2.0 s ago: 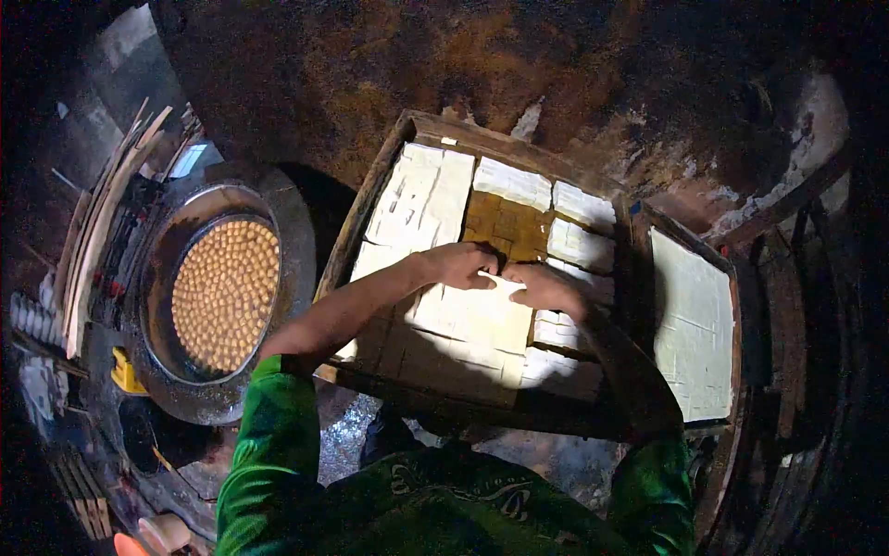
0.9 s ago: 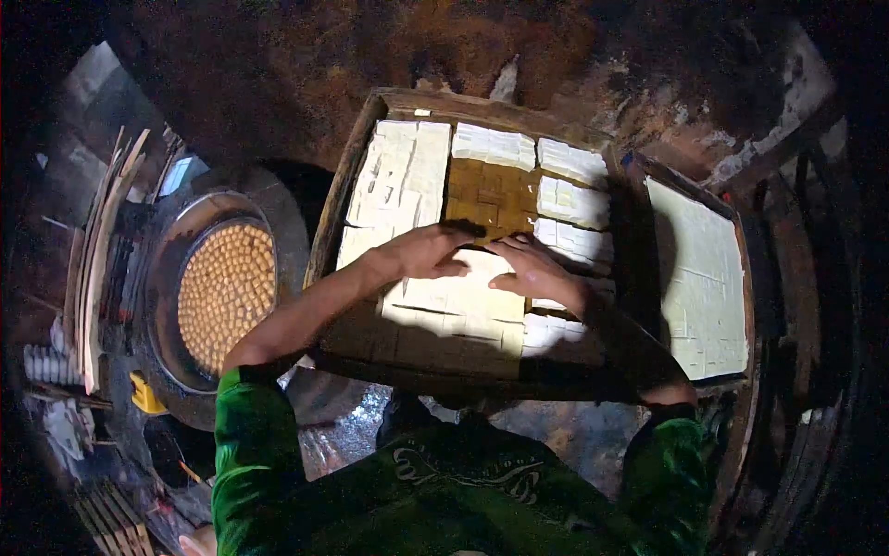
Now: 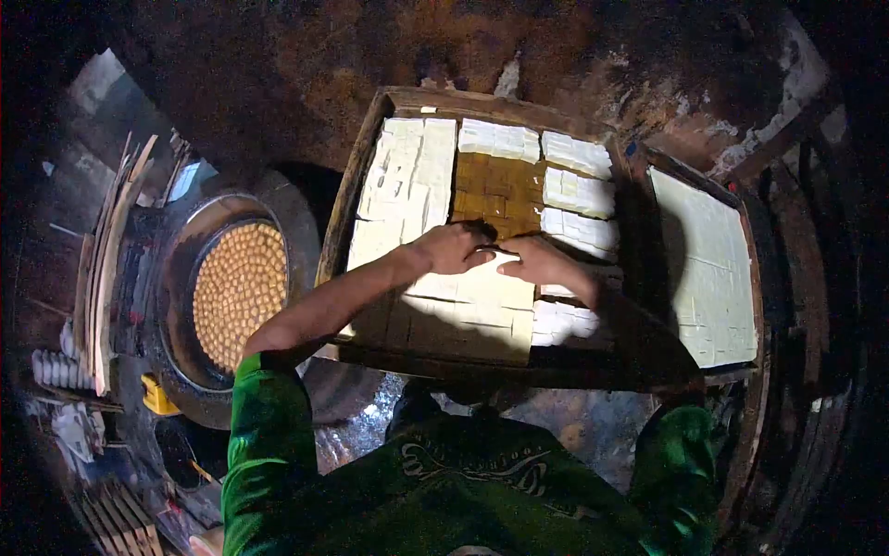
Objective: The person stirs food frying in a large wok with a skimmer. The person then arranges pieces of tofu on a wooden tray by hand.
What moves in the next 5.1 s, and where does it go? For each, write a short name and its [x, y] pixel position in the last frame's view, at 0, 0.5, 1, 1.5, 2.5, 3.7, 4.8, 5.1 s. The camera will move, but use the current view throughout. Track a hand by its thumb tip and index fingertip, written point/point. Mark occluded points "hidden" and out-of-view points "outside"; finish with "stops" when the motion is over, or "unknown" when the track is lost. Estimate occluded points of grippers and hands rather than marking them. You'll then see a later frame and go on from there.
stack of white tofu strips: [499, 257] [495, 265] [496, 265] [497, 265] [504, 266] [495, 284] [495, 287] [486, 308]
left hand: [489, 256]/[485, 246] [495, 281]/[483, 252] [494, 274]/[484, 246] [496, 275]/[491, 244] [501, 279]/[514, 251] [494, 287]/[490, 272] [497, 281]/[494, 268] [493, 317]/[482, 286]
right hand: [500, 266]/[506, 245] [493, 286]/[503, 254] [500, 288]/[501, 244] [523, 284]/[500, 238] [521, 288]/[514, 238] [494, 295]/[502, 270] [496, 299]/[500, 280] [484, 328]/[494, 292]

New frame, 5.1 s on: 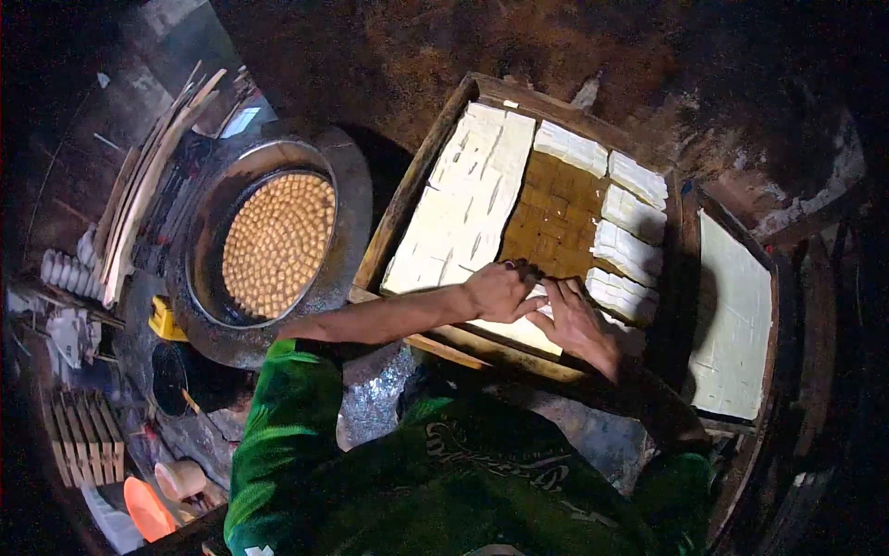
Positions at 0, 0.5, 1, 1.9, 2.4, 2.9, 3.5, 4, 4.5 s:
stack of white tofu strips: [536, 296] [537, 304] [533, 307] [574, 180] [558, 175] [552, 169] [571, 170] [586, 185] [583, 185]
left hand: [542, 305]/[536, 275] [538, 323]/[533, 281] [520, 330]/[534, 281] [567, 197]/[570, 162] [547, 193]/[552, 157] [538, 185]/[559, 141] [550, 187]/[564, 141] [578, 203]/[581, 169] [570, 202]/[572, 162]
right hand: [531, 314]/[546, 283] [528, 330]/[546, 283] [529, 332]/[548, 281] [576, 203]/[582, 169] [558, 200]/[568, 160] [546, 196]/[558, 155] [588, 195]/[595, 155] [597, 208]/[600, 184] [598, 211]/[599, 183]

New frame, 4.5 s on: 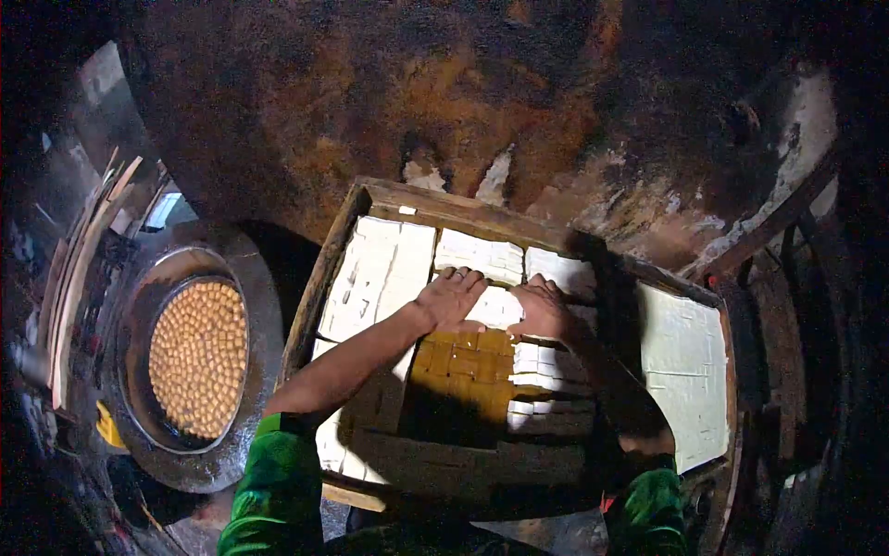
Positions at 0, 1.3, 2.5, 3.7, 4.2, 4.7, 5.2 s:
stack of white tofu strips: [495, 307] [475, 308] stops
stack of white tofu strips: hidden [444, 459] [452, 461] [454, 489] [441, 481] stops
left hand: [481, 330]/[480, 280] [437, 465]/[428, 448] [444, 465]/[433, 441] [450, 493]/[440, 475] [413, 501]/[423, 469] [417, 479]/[421, 459] [419, 493]/[427, 469]
right hand: [515, 333]/[515, 297] [475, 464]/[471, 441] [470, 473]/[473, 458] [475, 497]/[466, 477] [488, 490]/[482, 465] [467, 487]/[465, 465] [467, 494]/[466, 471]

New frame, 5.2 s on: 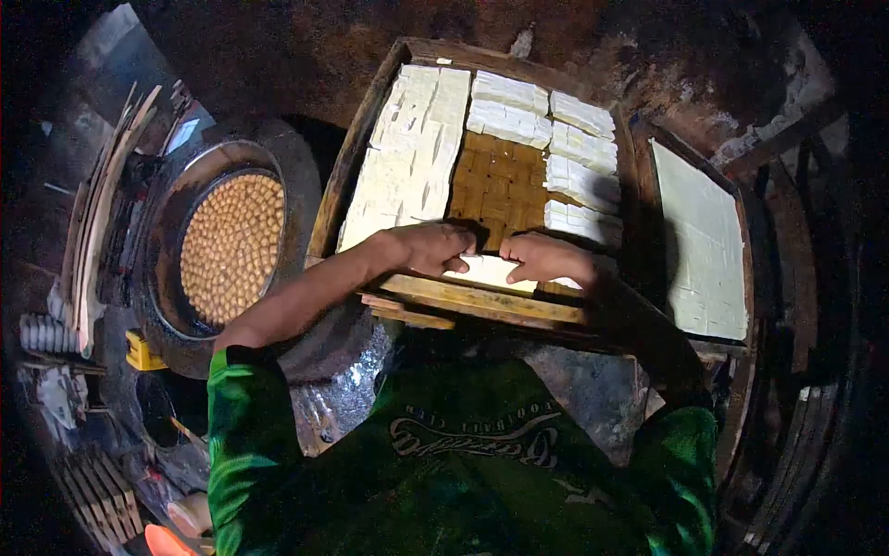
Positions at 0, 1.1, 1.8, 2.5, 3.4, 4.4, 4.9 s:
stack of white tofu strips: [485, 267] [496, 271] [503, 251] [505, 233] stops
left hand: [464, 274]/[471, 253] [493, 280]/[490, 255] [495, 266]/[492, 235] [501, 248]/[497, 218] [453, 277]/[476, 265] [468, 274]/[484, 262] [493, 225]/[497, 201]
right hand: [511, 283]/[508, 262] [520, 290]/[515, 269] [519, 265]/[518, 241] [519, 251]/[517, 222] [523, 292]/[517, 282] [517, 280]/[514, 271] [521, 229]/[519, 216]

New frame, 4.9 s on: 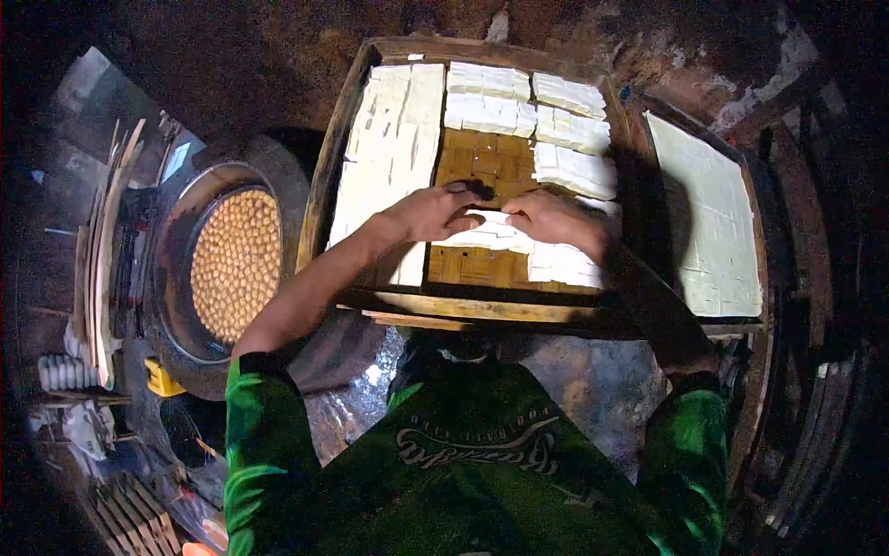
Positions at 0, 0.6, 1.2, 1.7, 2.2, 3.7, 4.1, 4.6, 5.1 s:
stack of white tofu strips: [488, 232] [476, 229] [458, 226] [477, 226] [501, 225] [486, 225] [496, 142] [492, 151] [472, 139]
left hand: [476, 229]/[480, 202] [467, 247]/[467, 203] [450, 248]/[454, 192] [455, 247]/[467, 201] [492, 248]/[482, 210] [476, 241]/[481, 196] [489, 159]/[482, 123] [486, 161]/[482, 131] [393, 78]/[391, 69]
right hand: [508, 229]/[506, 214] [482, 250]/[483, 205] [463, 247]/[464, 204] [489, 250]/[491, 194] [498, 248]/[505, 213] [505, 246]/[496, 201] [512, 160]/[502, 124] [511, 168]/[501, 130] [420, 66]/[422, 56]

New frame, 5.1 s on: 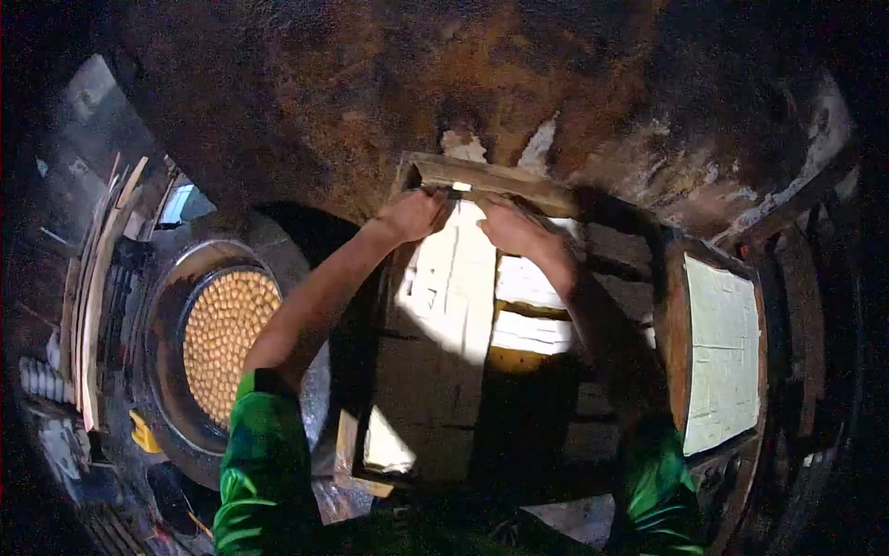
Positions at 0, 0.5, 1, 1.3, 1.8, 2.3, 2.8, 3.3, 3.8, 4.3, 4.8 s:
stack of white tofu strips: [458, 211] [465, 210] [466, 211] [467, 215] [456, 219] [448, 221] [448, 220] [454, 221] [455, 221] [448, 220] [439, 223]
left hand: [438, 220]/[435, 203] [454, 207]/[450, 194] [457, 223]/[464, 193] [461, 219]/[460, 200] [430, 230]/[437, 216] [432, 225]/[438, 206] [433, 223]/[440, 201] [447, 224]/[439, 211] [445, 231]/[456, 209] [432, 227]/[444, 204] [428, 236]/[444, 204]
right hand: [478, 222]/[480, 203] [477, 220]/[478, 208] [470, 220]/[461, 206] [485, 221]/[479, 211] [467, 227]/[457, 216] [450, 222]/[454, 213] [450, 222]/[460, 216] [452, 229]/[463, 218] [454, 233]/[456, 222] [448, 229]/[461, 224] [442, 229]/[449, 211]

